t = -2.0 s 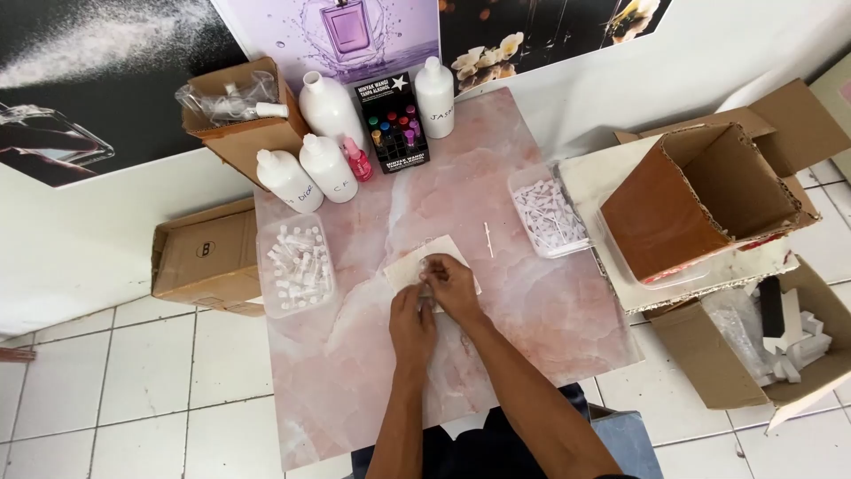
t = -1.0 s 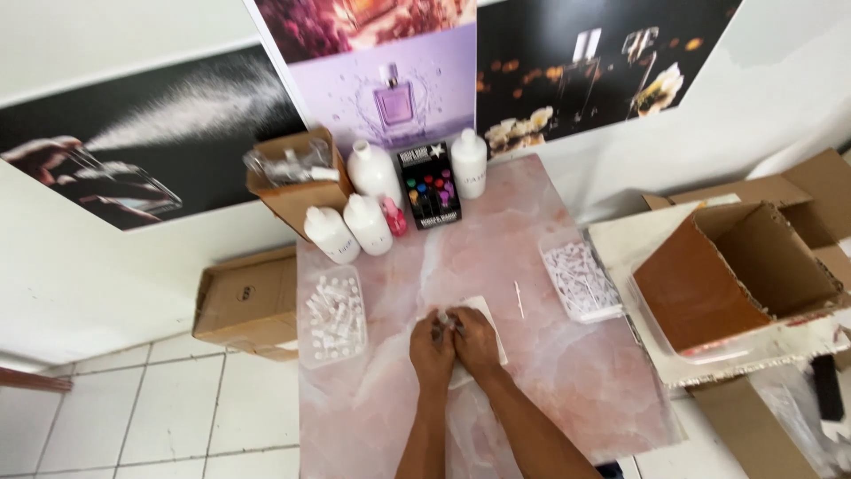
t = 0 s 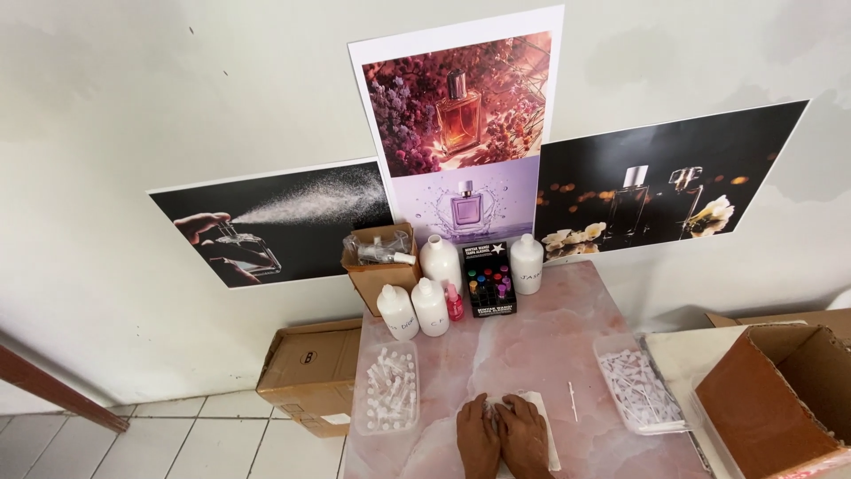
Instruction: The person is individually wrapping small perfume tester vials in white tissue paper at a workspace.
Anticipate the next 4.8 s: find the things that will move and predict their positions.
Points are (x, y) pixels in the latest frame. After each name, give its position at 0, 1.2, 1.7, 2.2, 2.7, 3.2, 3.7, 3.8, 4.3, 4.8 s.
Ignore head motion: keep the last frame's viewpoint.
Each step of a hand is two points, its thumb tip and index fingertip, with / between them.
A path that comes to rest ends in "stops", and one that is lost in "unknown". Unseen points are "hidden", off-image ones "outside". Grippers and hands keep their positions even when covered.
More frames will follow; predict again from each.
left hand: (486, 411)/(484, 394) (495, 411)/(490, 395) (490, 408)/(491, 397) (485, 409)/(487, 396) (484, 411)/(485, 396) (475, 411)/(477, 396) (477, 410)/(475, 398) (477, 410)/(473, 397) (479, 413)/(475, 398) (478, 428)/(484, 407)
right hand: (499, 417)/(494, 409) (496, 412)/(500, 402) (508, 412)/(505, 400) (508, 408)/(507, 401) (506, 407)/(504, 400) (489, 421)/(488, 406) (491, 409)/(497, 404) (491, 409)/(496, 406) (505, 401)/(503, 402) (483, 408)/(481, 402)

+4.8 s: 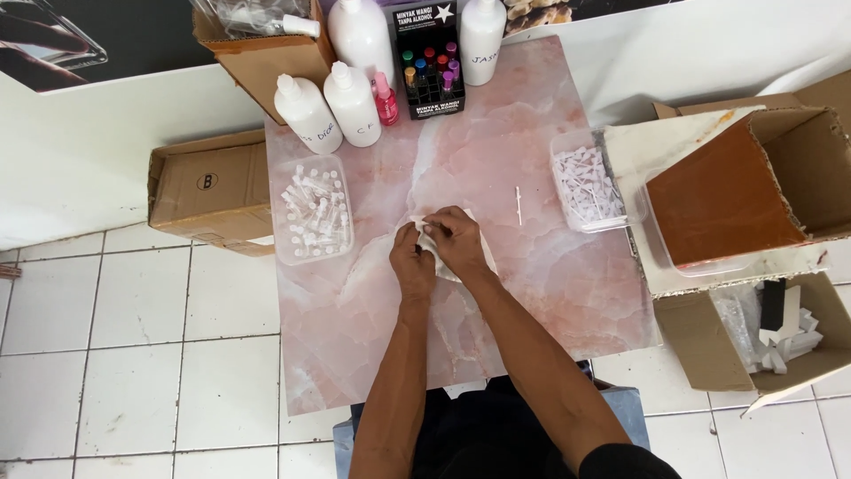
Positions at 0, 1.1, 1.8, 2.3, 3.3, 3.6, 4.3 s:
white tissue paper: (449, 246) (470, 203) (436, 231) (441, 235) (440, 242) (458, 241) (438, 235)
left hand: (420, 245)/(425, 225) (432, 230)/(421, 217) (426, 232)/(423, 214) (424, 232)/(422, 216) (416, 229)/(412, 214) (416, 229)/(413, 212) (433, 222)/(432, 209)
right hand: (425, 226)/(423, 221) (462, 189)/(471, 184) (433, 220)/(427, 218) (430, 231)/(441, 229) (432, 253)/(446, 251) (464, 226)/(472, 229) (442, 216)/(437, 201)

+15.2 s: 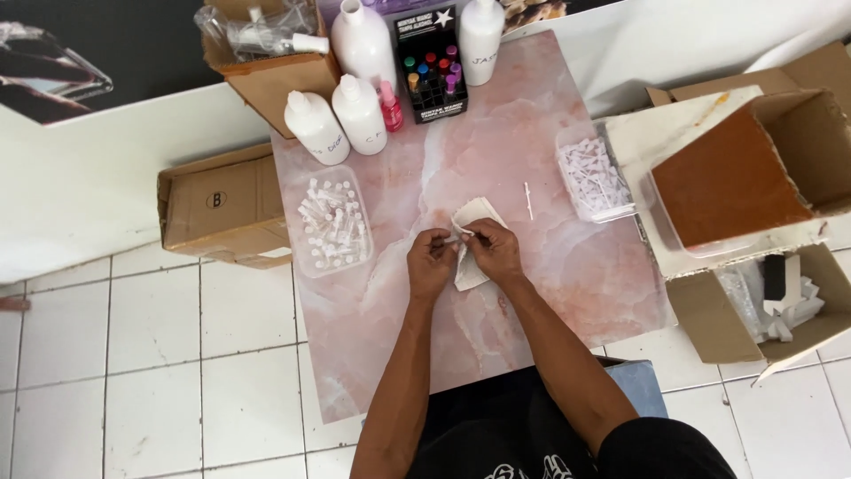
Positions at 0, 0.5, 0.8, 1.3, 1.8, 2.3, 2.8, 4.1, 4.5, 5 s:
small clear tester vial: (451, 241) (455, 217) (452, 218) (455, 223) (453, 220) (450, 219) (451, 225) (451, 225) (452, 223) (454, 229)
left hand: (456, 243)/(447, 230) (457, 217)/(450, 205) (448, 218)/(444, 207) (450, 223)/(448, 211) (446, 222)/(448, 211) (446, 218)/(447, 206) (448, 223)/(450, 209) (453, 221)/(453, 209) (452, 223)/(453, 211) (457, 229)/(455, 217)
right hand: (461, 234)/(461, 231) (461, 215)/(458, 201) (456, 212)/(453, 204) (459, 217)/(456, 208) (460, 216)/(457, 207) (460, 215)/(457, 205) (471, 220)/(461, 211) (473, 219)/(467, 208) (459, 223)/(460, 220) (471, 220)/(464, 214)

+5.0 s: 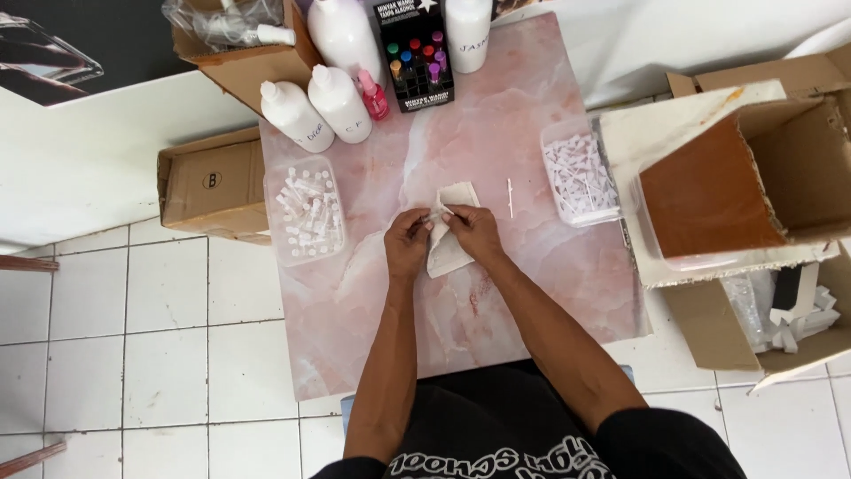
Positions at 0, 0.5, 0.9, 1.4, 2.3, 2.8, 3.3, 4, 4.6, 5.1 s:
white tissue paper: (448, 232) (445, 225) (447, 209) (445, 212) (432, 235) (433, 233) (423, 227) (420, 227) stops
small clear tester vial: (427, 221) (425, 209) (427, 197) (425, 198) (417, 214) (413, 211) hidden hidden hidden hidden
left hand: (430, 221)/(428, 209) (429, 212)/(426, 197) (424, 197)/(423, 185) (425, 197)/(422, 183) (421, 210)/(416, 198) (418, 208)/(414, 195) (413, 202)/(409, 189) (418, 203)/(413, 192) (412, 206)/(412, 196) (412, 209)/(409, 195)
right hand: (444, 213)/(438, 206) (444, 200)/(437, 194) (438, 193)/(436, 187) (433, 201)/(438, 183) (429, 207)/(429, 196) (430, 195)/(428, 190) (421, 195)/(417, 189) (424, 205)/(416, 197) (414, 213)/(412, 198) (423, 214)/(413, 200)

